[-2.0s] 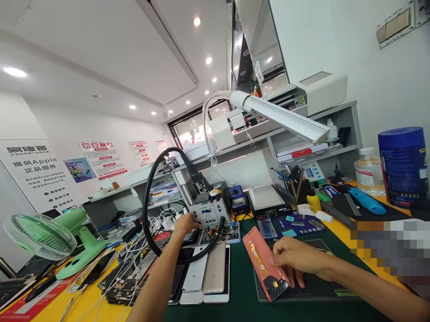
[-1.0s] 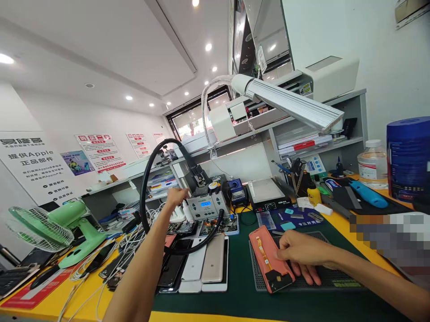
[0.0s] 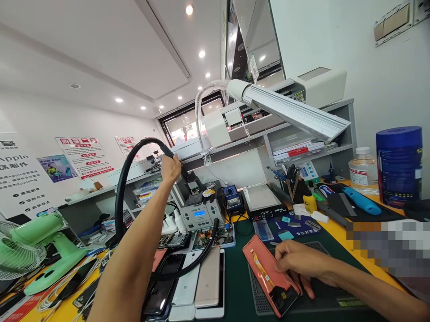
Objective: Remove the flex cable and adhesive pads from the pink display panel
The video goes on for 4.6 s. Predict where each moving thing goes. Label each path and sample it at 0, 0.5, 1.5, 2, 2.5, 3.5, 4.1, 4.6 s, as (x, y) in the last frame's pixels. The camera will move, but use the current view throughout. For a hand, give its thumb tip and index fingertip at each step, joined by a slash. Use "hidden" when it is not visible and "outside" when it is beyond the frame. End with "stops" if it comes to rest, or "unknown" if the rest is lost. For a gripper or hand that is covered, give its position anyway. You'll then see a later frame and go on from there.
pink display panel with flex cable: (270, 275) (272, 276) (270, 279) (273, 277) (273, 264) (250, 219) stops
hot air gun with black hose: (174, 164) (168, 171) (219, 207) (207, 202) (204, 199) (195, 189) (197, 190) (193, 189)
left hand: (177, 154)/(172, 154) (168, 156)/(168, 163) (225, 195)/(230, 192) (217, 190)/(221, 189) (215, 186)/(217, 188) (208, 180)/(206, 183) (209, 182)/(208, 181) (204, 180)/(203, 180)
right hand: (276, 271)/(280, 265) (273, 273)/(288, 278) (273, 258)/(282, 267) (264, 242)/(270, 245) (260, 232)/(263, 237) (263, 218)/(262, 223) stops

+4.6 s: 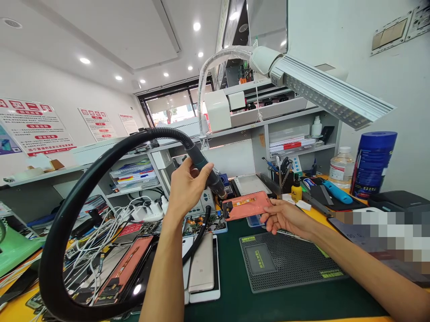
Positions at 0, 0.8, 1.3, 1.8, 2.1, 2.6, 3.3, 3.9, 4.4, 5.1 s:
left hand: (212, 163)/(207, 164) (211, 161)/(206, 165) (212, 162)/(207, 163) (215, 167)/(211, 167) (217, 166)/(213, 167) (217, 168)/(214, 167) (220, 170)/(216, 170) (215, 165)/(210, 160) (215, 166)/(209, 167) (216, 168)/(211, 166)

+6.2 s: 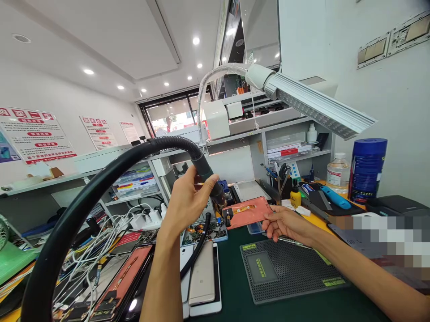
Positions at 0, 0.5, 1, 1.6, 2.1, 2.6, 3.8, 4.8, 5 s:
hot air gun with black hose: (209, 180) (212, 180) (212, 180) (212, 181) (215, 183) (217, 184) (211, 180) stops
left hand: (217, 176)/(213, 175) (220, 176)/(216, 175) (220, 175)/(215, 174) (222, 179)/(217, 178) (225, 182)/(221, 178) (226, 182)/(223, 178) (220, 177)/(216, 172) stops

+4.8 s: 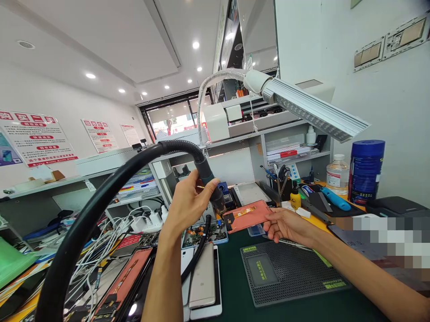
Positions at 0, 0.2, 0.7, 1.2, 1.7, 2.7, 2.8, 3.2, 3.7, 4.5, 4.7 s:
pink display panel with flex cable: (247, 216) (247, 216) (246, 216) (248, 215) (248, 216) (249, 217) (250, 217) (252, 224) (258, 244) (240, 236) (226, 223)
hot air gun with black hose: (210, 183) (210, 184) (210, 184) (212, 183) (177, 166) stops
perforated metal tweezers: (296, 245) (296, 245) (296, 245) (296, 245) (296, 245) (296, 245) (296, 245) (296, 245) (296, 245) (296, 245) (284, 241)
left hand: (218, 180)/(214, 179) (219, 180)/(216, 178) (218, 179)/(215, 177) (219, 179)/(216, 176) (183, 158)/(174, 152) (178, 151)/(173, 150) (179, 152)/(174, 152) (222, 200)/(232, 215) (243, 222)/(275, 236) (230, 220)/(244, 223) (221, 215)/(226, 221)
right hand: (260, 214)/(259, 221) (260, 214)/(259, 221) (260, 214)/(259, 220) (261, 214)/(259, 220) (261, 212)/(258, 218) (260, 211)/(257, 219) (261, 210)/(258, 219) (264, 208)/(264, 217) (258, 214)/(268, 226) (266, 222)/(270, 223) (282, 235)/(290, 236)

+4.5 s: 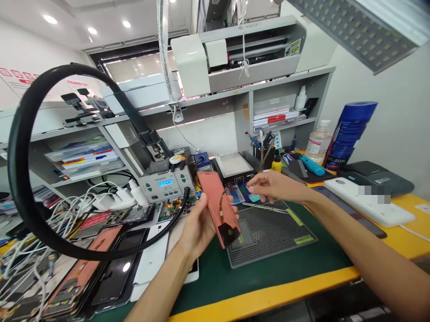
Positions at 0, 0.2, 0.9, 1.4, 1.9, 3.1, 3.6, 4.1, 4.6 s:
pink display panel with flex cable: (219, 208) (204, 196) (206, 198) (199, 197) (201, 210) (196, 216) stops
perforated metal tweezers: (266, 207) (264, 208) (252, 172) (256, 173) (281, 171) (286, 225) (277, 226) (270, 226) (268, 227)
left hand: (208, 192)/(225, 195) (198, 187)/(204, 193) (186, 189)/(193, 199) (189, 191)/(190, 192) (208, 217)/(184, 188) (211, 221)/(182, 196) (213, 218)/(184, 197) (216, 219)/(185, 198) (217, 217)/(186, 200)
right hand: (249, 192)/(252, 193) (262, 202)/(269, 203) (240, 191)/(249, 191) (239, 185)/(246, 184) (264, 179)/(265, 177) (262, 213)/(249, 215) (259, 214)/(249, 221) (261, 219)/(245, 221) (258, 224)/(241, 220)

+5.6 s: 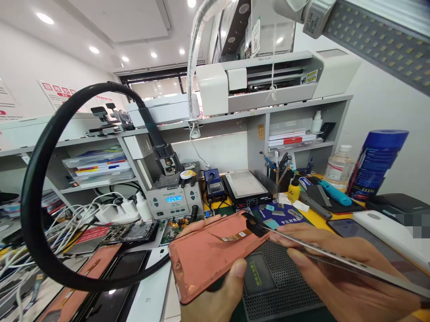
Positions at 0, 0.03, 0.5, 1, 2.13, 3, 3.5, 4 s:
pink display panel with flex cable: (216, 252) (216, 252) (215, 255) (215, 256) (217, 255) (214, 264) (212, 269) (214, 271)
perforated metal tweezers: (339, 261) (340, 261) (347, 267) (348, 265) (338, 276) (314, 278) (301, 279) (300, 277)
right hand: (294, 253)/(292, 245) (295, 254)/(294, 246) (297, 257)/(300, 250) (298, 251)/(280, 243) (299, 258)/(272, 246) (298, 265)/(275, 257) (300, 281)/(274, 269) (301, 284)/(275, 272)

